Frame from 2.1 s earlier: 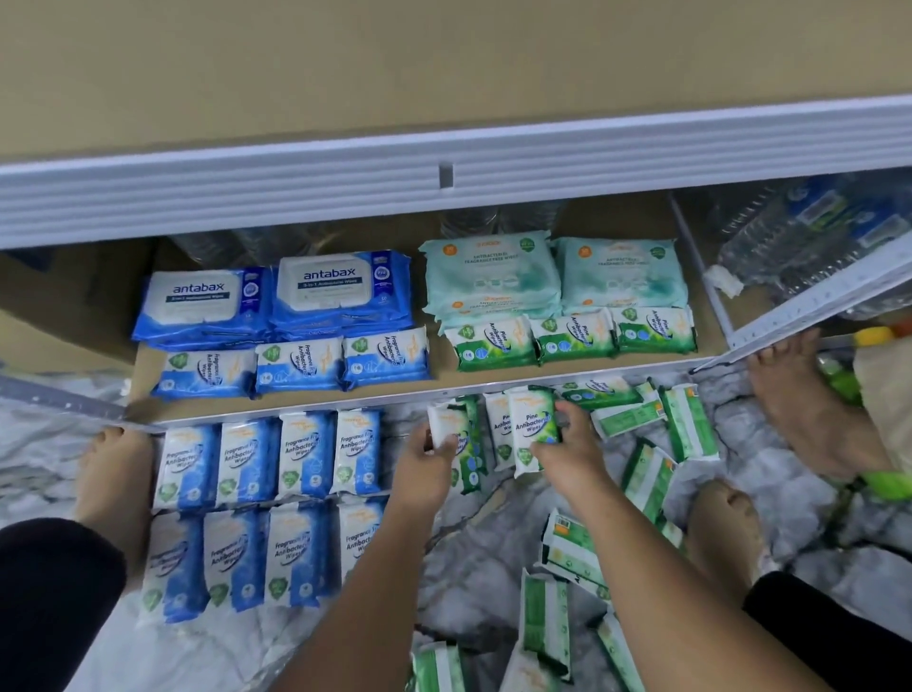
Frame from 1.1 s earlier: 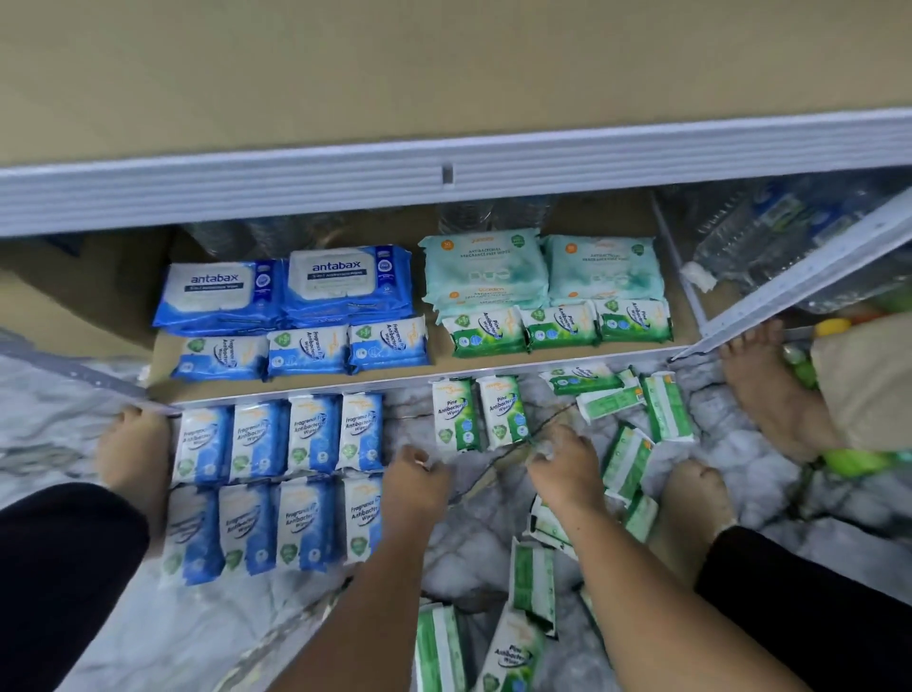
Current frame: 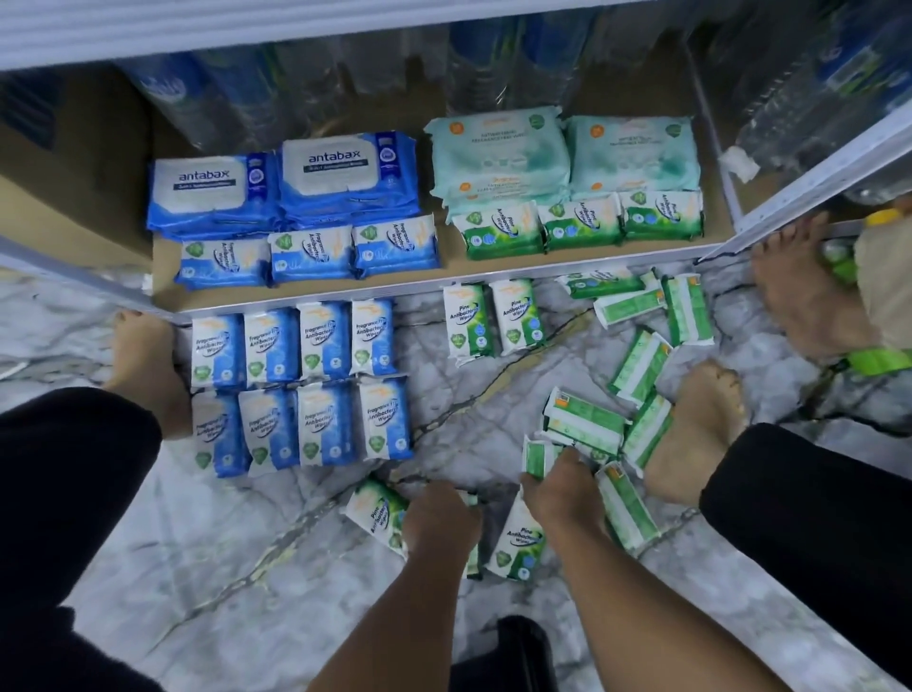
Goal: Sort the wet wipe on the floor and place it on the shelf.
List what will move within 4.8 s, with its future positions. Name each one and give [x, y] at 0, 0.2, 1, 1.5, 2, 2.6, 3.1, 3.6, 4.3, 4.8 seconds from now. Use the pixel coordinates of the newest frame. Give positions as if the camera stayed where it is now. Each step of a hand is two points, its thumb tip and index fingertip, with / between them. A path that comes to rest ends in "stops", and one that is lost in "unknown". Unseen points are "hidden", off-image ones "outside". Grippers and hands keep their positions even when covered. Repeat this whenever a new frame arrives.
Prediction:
small green wet wipe pack: [466, 535] [467, 512] [464, 428] [476, 433] [479, 449] [474, 440] [470, 406] [477, 399] [482, 392] [479, 401]
small green wet wipe pack: [540, 465] [537, 465] [573, 444] [570, 450] [552, 439] [535, 456] [529, 408] [534, 399] stops
left hand: [476, 502]/[440, 493] [489, 485]/[447, 475] [457, 409]/[474, 414] [473, 459]/[463, 416] [469, 442]/[455, 404] [471, 445]/[468, 396] [462, 414]/[463, 375] [471, 409]/[461, 370] [476, 408]/[464, 378] [457, 404]/[454, 403]
right hand: [524, 474]/[565, 459] [525, 475]/[556, 453] [569, 429]/[548, 423] [562, 460]/[566, 420] [564, 448]/[584, 405] [528, 455]/[546, 411] [524, 408]/[537, 371] [535, 400]/[543, 360] [529, 397]/[542, 363] [535, 399]/[552, 369]

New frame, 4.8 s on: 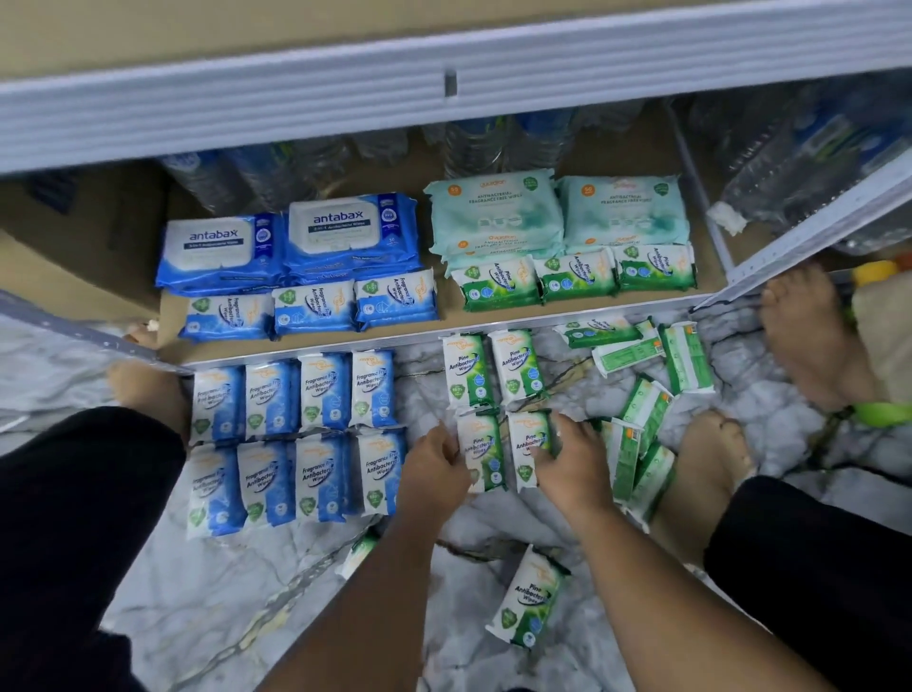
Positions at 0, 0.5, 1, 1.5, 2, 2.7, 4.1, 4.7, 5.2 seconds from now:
small green wet wipe pack: [362, 555] [386, 577] [387, 571] [440, 581] [480, 482] [489, 450] [473, 432] stops
small green wet wipe pack: [527, 598] [524, 603] [526, 597] [537, 581] [556, 488] [531, 444] [549, 453] stops
small green wet wipe pack: [598, 331] [598, 331] [598, 331] [598, 331] [598, 331] [598, 331] [601, 337] [591, 358] [590, 367]
small green wet wipe pack: [627, 354] [627, 354] [627, 354] [627, 354] [627, 354] [627, 354] [638, 361] [634, 380] [662, 358]
left hand: [456, 457]/[453, 456] [406, 568]/[396, 577] [402, 556]/[351, 579] [463, 586]/[428, 562] [476, 491]/[467, 431] [483, 457]/[479, 412] [602, 369]/[593, 340] [602, 382]/[589, 325] [609, 393]/[601, 340]
right hand: [535, 451]/[552, 419] [526, 576]/[535, 561] [509, 589]/[538, 593] [519, 576]/[554, 557] [560, 494]/[564, 472] [538, 447]/[548, 407] [618, 394]/[611, 378] [626, 361]/[664, 380] [668, 352]/[672, 359]

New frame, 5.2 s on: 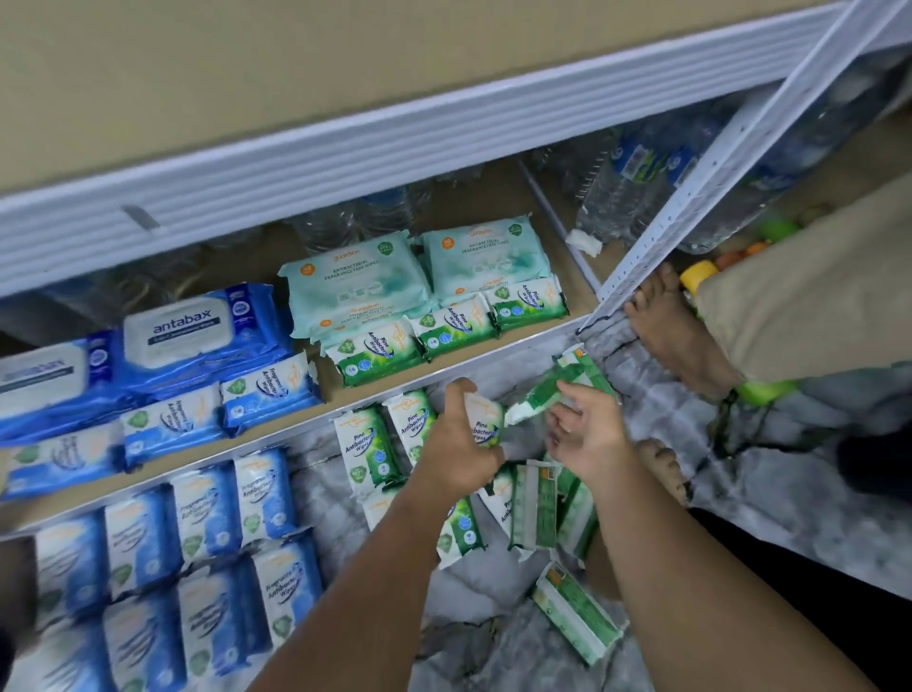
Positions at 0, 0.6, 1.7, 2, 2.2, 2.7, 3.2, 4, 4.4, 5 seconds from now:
small green wet wipe pack: [482, 419] [465, 485] [479, 405] stops
small green wet wipe pack: [546, 395] [562, 477] [514, 387] stops
small green wet wipe pack: [534, 505] [534, 505] [534, 505] [534, 505] [534, 505] [534, 505] [541, 502] [540, 489] [458, 520] [444, 566]
small green wet wipe pack: [558, 451] [558, 451] [558, 451] [558, 451] [558, 451] [558, 451] [558, 451] [571, 432] [550, 484] [541, 544]
left hand: [501, 445]/[481, 392] [462, 530]/[465, 448] [464, 410]/[449, 370] [468, 410]/[454, 383] [474, 405]/[460, 382] [508, 457]/[497, 450] [541, 485]/[520, 470] [554, 515]/[528, 473] [444, 537]/[449, 484] [454, 590]/[419, 515]
right hand: [549, 389]/[555, 394] [557, 476]/[564, 403] [517, 386]/[521, 354] [520, 390]/[520, 358] [520, 386]/[522, 364] [585, 445]/[579, 426] [597, 449]/[603, 444] [555, 438]/[582, 439] [559, 475]/[555, 473] [536, 548]/[564, 449]

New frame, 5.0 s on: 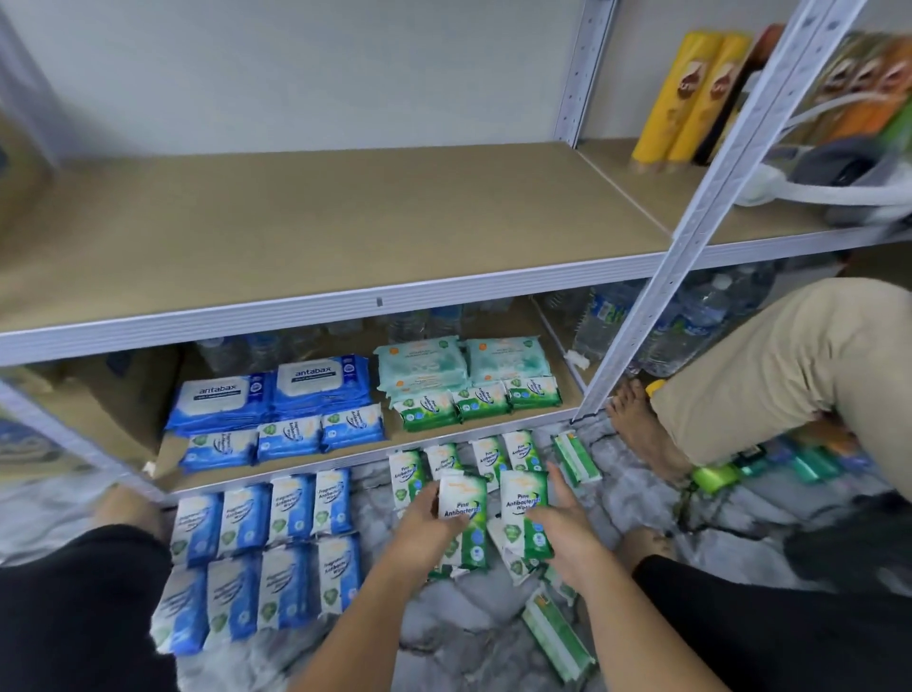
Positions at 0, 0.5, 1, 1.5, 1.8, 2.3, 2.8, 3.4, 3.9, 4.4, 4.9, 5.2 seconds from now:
small green wet wipe pack: [463, 521] [493, 488] [494, 453] [495, 459] stops
small green wet wipe pack: [524, 514] [559, 474] [536, 450] [522, 454] stops
small green wet wipe pack: [512, 555] [512, 555] [512, 555] [512, 555] [512, 555] [511, 550] [494, 545] [509, 523] [489, 576] [506, 561] [514, 548] [511, 538]
small green wet wipe pack: [561, 584] [561, 584] [561, 584] [561, 584] [561, 584] [565, 567] [563, 570] [576, 538] [562, 566] [586, 565] [586, 542] [575, 532]
left hand: [470, 516]/[453, 480] [499, 486]/[484, 450] [494, 447]/[484, 421] [491, 455]/[478, 431] [492, 463]/[484, 460] [525, 517]/[478, 506] [533, 531]/[494, 495] [538, 520]/[504, 483] [516, 580]/[486, 531] [520, 575]/[503, 520] [525, 557]/[507, 515] [519, 529]/[499, 496]
right hand: [521, 513]/[543, 457] [555, 478]/[557, 436] [538, 449]/[547, 422] [529, 452]/[531, 426] [545, 452]/[550, 442] [571, 533]/[586, 528] [551, 550]/[581, 547] [570, 519]/[579, 510] [583, 553]/[572, 524] [592, 552]/[589, 522] [586, 538]/[589, 504] [576, 524]/[576, 494]

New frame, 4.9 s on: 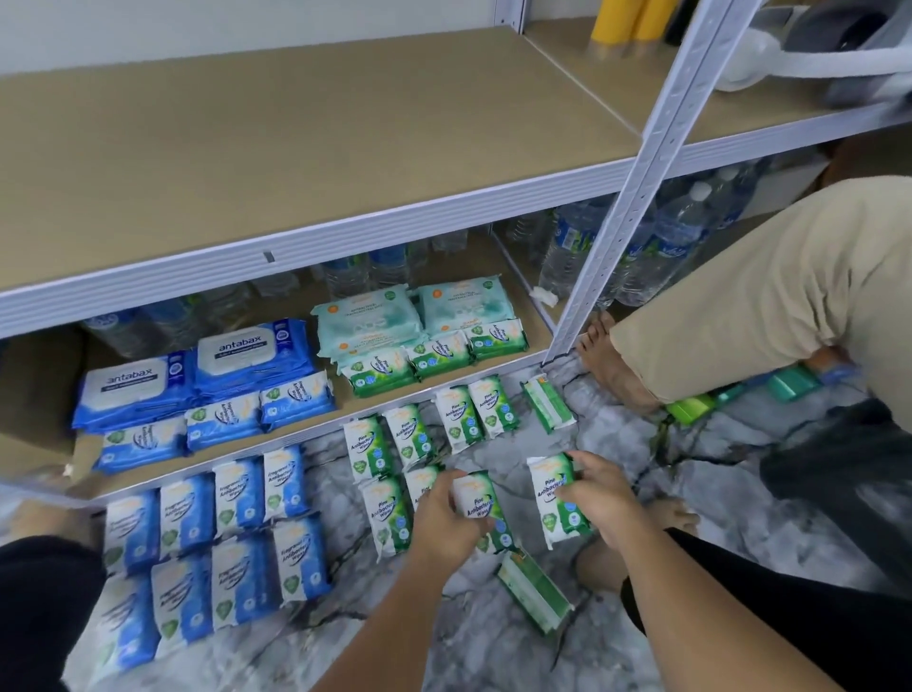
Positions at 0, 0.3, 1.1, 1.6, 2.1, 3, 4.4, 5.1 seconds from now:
small green wet wipe pack: [483, 512] [482, 494] [485, 481] [486, 475] [480, 478] [480, 478] hidden hidden
small green wet wipe pack: [559, 498] [547, 481] [520, 469] stops
small green wet wipe pack: [534, 591] [534, 591] [534, 591] [534, 591] [540, 600] [542, 563] [472, 488] [477, 501]
small green wet wipe pack: [547, 402] [547, 402] [547, 402] [547, 402] [547, 402] [544, 414] [531, 484] [532, 483]
left hand: [492, 526]/[470, 482] [488, 491]/[464, 458] [472, 482]/[458, 450] [480, 473]/[470, 451] [508, 592]/[538, 565] [526, 560]/[534, 537] [470, 520]/[455, 468] [472, 485]/[452, 457]
right hand: [557, 497]/[559, 458] [548, 478]/[548, 445] [529, 466]/[523, 440] [529, 454]/[542, 437] [566, 451]/[566, 442] [543, 422]/[549, 417] [527, 489]/[523, 479] [527, 488]/[535, 447]

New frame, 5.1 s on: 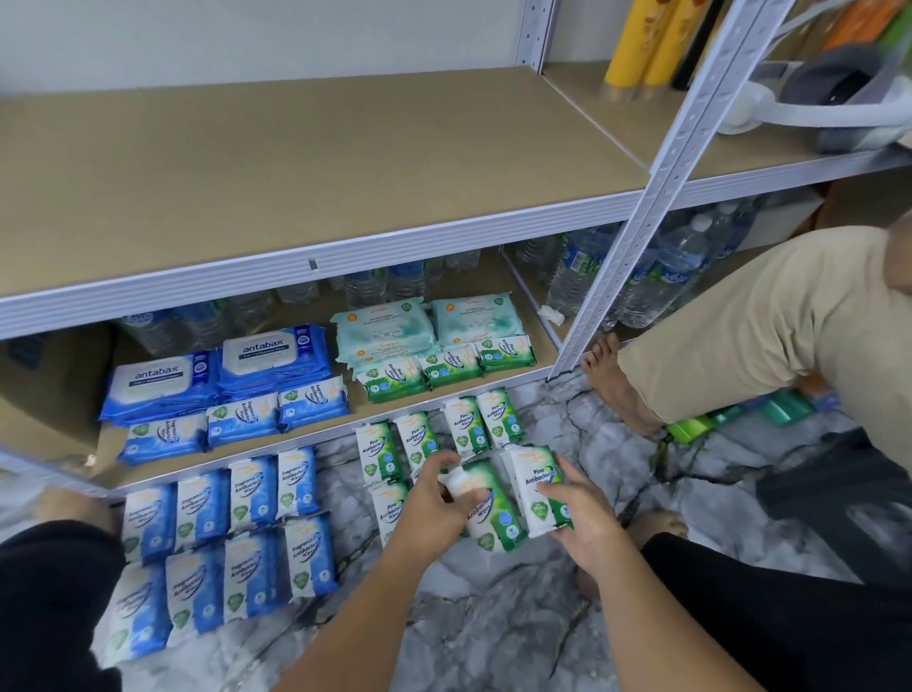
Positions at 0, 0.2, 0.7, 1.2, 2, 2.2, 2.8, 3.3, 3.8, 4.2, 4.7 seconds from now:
small green wet wipe pack: [539, 488] [534, 483] [549, 479] [526, 472] [517, 448] [517, 448] hidden hidden hidden hidden hidden
left hand: [484, 485]/[465, 459] [472, 464]/[471, 453] [490, 483]/[482, 448] [478, 485]/[472, 455] [431, 469]/[434, 459] [378, 469]/[384, 453] [221, 439]/[231, 415] [244, 382]/[237, 361] [254, 364]/[243, 353] [256, 362]/[232, 357] [261, 355]/[228, 346]
right hand: [534, 492]/[542, 455] [532, 487]/[547, 440] [544, 482]/[554, 438] [529, 474]/[533, 439] [496, 464]/[491, 457] [461, 448]/[457, 428] [322, 405]/[322, 399] [302, 372]/[302, 356] [290, 347]/[311, 336] [286, 350]/[313, 328] [288, 346]/[317, 324]

